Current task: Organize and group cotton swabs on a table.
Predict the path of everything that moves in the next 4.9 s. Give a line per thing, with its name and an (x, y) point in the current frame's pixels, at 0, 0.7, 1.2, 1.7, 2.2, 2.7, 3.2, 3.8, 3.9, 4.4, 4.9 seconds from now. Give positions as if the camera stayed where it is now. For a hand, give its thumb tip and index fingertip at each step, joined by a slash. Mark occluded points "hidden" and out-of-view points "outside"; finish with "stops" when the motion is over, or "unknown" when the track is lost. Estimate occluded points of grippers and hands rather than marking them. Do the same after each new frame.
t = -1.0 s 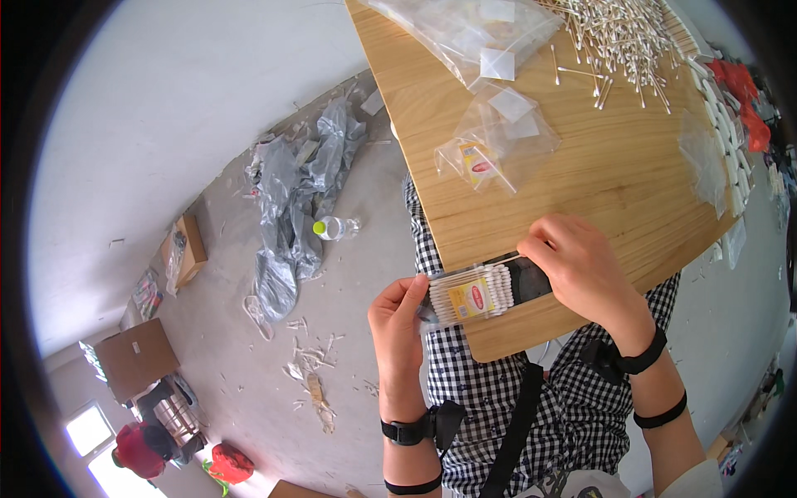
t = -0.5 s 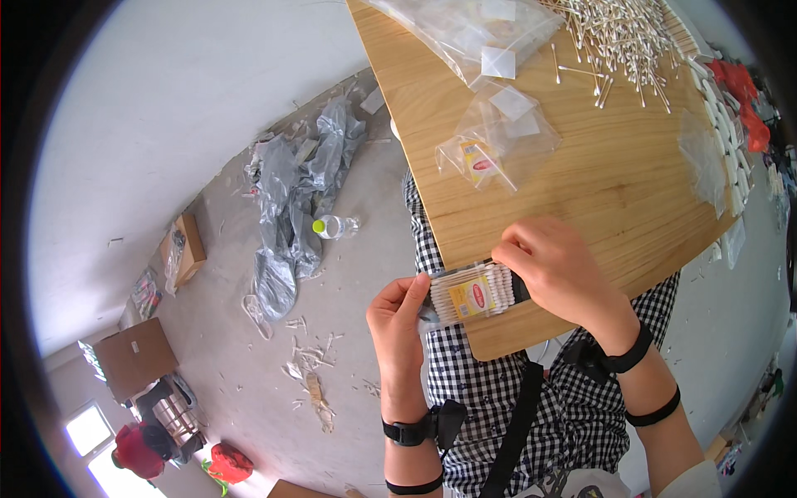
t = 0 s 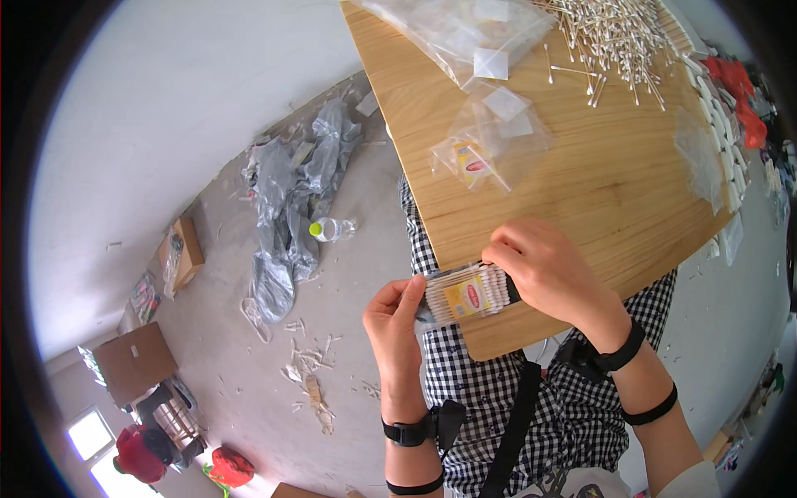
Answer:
wooden cotton swab: (463, 268) (459, 270) (471, 266) (468, 267) (522, 244) hidden hidden hidden hidden hidden hidden
wooden cotton swab: hidden hidden hidden hidden hidden hidden hidden (617, 137) (622, 135) (576, 203) (516, 260)
right hand: (505, 265)/(500, 260) (498, 264)/(495, 262) (513, 241)/(504, 223) (498, 265)/(483, 245) (553, 250)/(545, 239) (680, 214)/(680, 204) (602, 118)/(609, 116) (600, 154)/(614, 161) (606, 145)/(619, 152) (591, 219)/(594, 212) (542, 260)/(544, 257)

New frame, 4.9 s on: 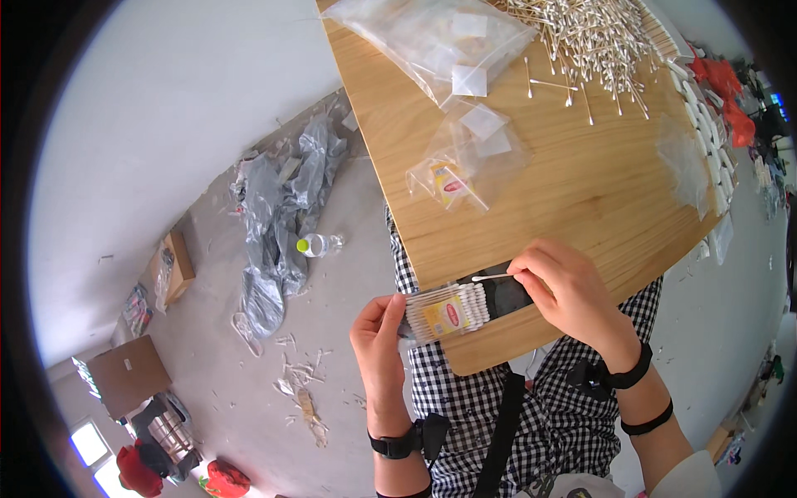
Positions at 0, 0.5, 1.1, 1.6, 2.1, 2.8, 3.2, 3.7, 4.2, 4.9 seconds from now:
clear packet of cotton swabs with yellow label: (446, 312) (448, 312) (448, 312) (448, 312) (446, 312) (441, 312) (440, 313) (441, 312) (440, 312) (530, 302)
wooden cotton swab: (496, 276) (477, 276) (451, 284) (444, 287) hidden hidden hidden hidden hidden hidden
left hand: (396, 298)/(406, 297) (401, 297)/(409, 300) (396, 299)/(408, 301) (396, 299)/(406, 303) (391, 295)/(403, 290) (388, 295)/(409, 297) (361, 299)/(392, 315) (373, 292)/(394, 319) (378, 293)/(392, 302) outside
right hand: (522, 276)/(524, 273) (517, 273)/(507, 270) (494, 280)/(483, 277) (489, 286)/(479, 280) (487, 269)/(478, 248) (504, 293)/(479, 237) (521, 295)/(481, 238) (515, 293)/(479, 240) (541, 284)/(507, 233) (614, 121)/(598, 74)

